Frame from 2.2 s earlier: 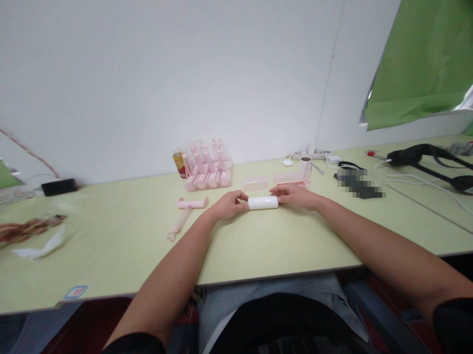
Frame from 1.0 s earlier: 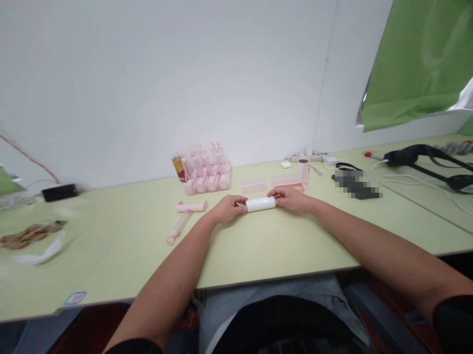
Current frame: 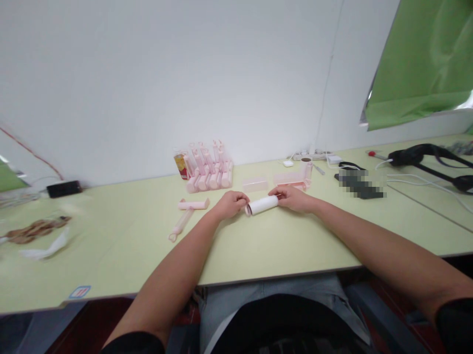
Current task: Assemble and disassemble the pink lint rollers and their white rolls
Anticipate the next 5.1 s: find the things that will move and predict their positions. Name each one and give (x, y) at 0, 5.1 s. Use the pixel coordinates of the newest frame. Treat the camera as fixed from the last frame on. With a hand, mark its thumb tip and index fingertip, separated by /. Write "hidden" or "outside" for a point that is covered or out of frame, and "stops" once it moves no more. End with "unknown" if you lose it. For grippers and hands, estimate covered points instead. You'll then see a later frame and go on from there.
white lint roll: (263, 205) (267, 223)
right hand: (277, 203)/(269, 198) (263, 206)/(263, 214)

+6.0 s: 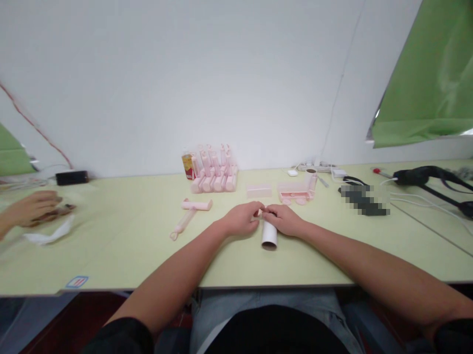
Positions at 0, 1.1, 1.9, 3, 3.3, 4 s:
white lint roll: (270, 233) (239, 188) stops
pink roller head frame: (197, 206) (197, 206) (198, 206) (275, 208) (274, 207) (276, 197)
translucent pink handle tube: (186, 219) (186, 219) (191, 215) (260, 209) (259, 209) (248, 216)
left hand: (256, 221)/(263, 212) (244, 186)/(236, 184) (191, 219)/(183, 225) (270, 213)/(264, 215) (274, 214)/(264, 215) (253, 225)/(248, 223)
right hand: (264, 215)/(264, 220) (265, 218)/(263, 219) (269, 208)/(265, 209) (272, 204)/(264, 207) (271, 204)/(263, 205) (271, 196)/(275, 200)

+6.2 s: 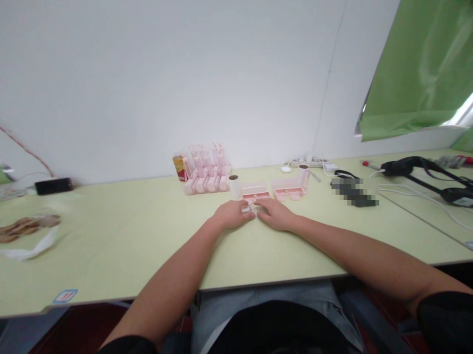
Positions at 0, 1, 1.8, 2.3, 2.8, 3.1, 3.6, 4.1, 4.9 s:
translucent pink handle tube: (248, 208) (255, 213) (258, 217) (260, 219) (245, 206) (235, 199) (230, 201) (237, 195) (236, 195)
pink handle cap with loop: hidden (261, 212) (264, 217) (264, 217) (264, 206) (271, 199) (263, 204) hidden hidden
left hand: (255, 215)/(250, 206) (263, 217)/(258, 216) (267, 221)/(256, 221) (268, 220)/(258, 220) (255, 207)/(243, 214) (239, 202)/(234, 207) (232, 203)/(229, 204) (245, 199)/(242, 195) (239, 195)/(235, 194)
right hand: (259, 214)/(253, 204) (266, 215)/(269, 217) (263, 216)/(268, 220) (262, 216)/(272, 221) (264, 208)/(273, 211) (272, 205)/(269, 202) (268, 209)/(261, 202) (266, 205)/(266, 198) (264, 211)/(259, 202)

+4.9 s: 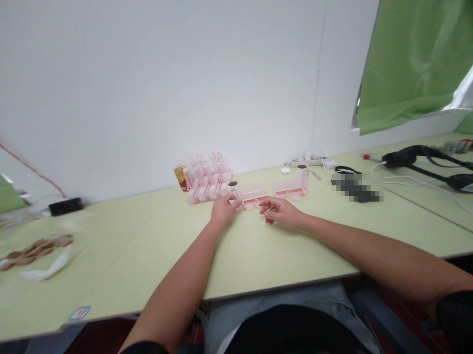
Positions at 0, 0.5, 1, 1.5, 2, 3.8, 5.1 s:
pink lint roller with white roll: hidden (219, 180) (219, 177) (220, 177) (219, 156) (220, 188) (225, 190)
translucent pink roller cover: hidden hidden hidden hidden (227, 161) (261, 209) (260, 219)
left hand: (240, 201)/(237, 200) (240, 202)/(232, 198) (221, 169)/(215, 166) (221, 163)/(219, 166) (212, 128)/(209, 130) (218, 183)/(218, 188) (223, 185)/(222, 188)
right hand: (265, 216)/(260, 207) (264, 218)/(260, 213) (263, 219)/(259, 215) (263, 218)/(259, 214) (263, 216)/(259, 213) (266, 219)/(259, 198) (255, 248)/(253, 237)

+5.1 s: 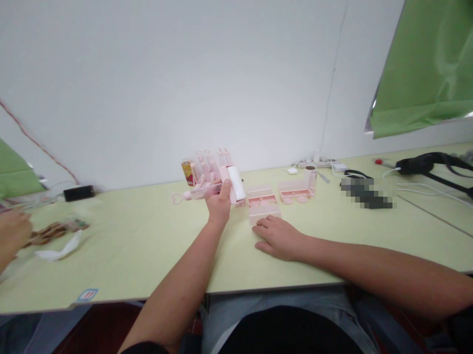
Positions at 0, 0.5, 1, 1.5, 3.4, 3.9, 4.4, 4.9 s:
pink lint roller with white roll: (231, 186) (232, 186) (234, 186) (226, 183) (219, 183) stops
translucent pink roller cover: (265, 217) (264, 211) (264, 208) stops
left hand: (229, 181)/(228, 184) (230, 181)/(230, 183) (233, 182)/(233, 184) (225, 179)/(226, 183) (217, 179)/(219, 184) stops
right hand: (257, 245)/(257, 235) (258, 242)/(253, 224) (255, 237)/(250, 221) (243, 239)/(238, 225) unknown

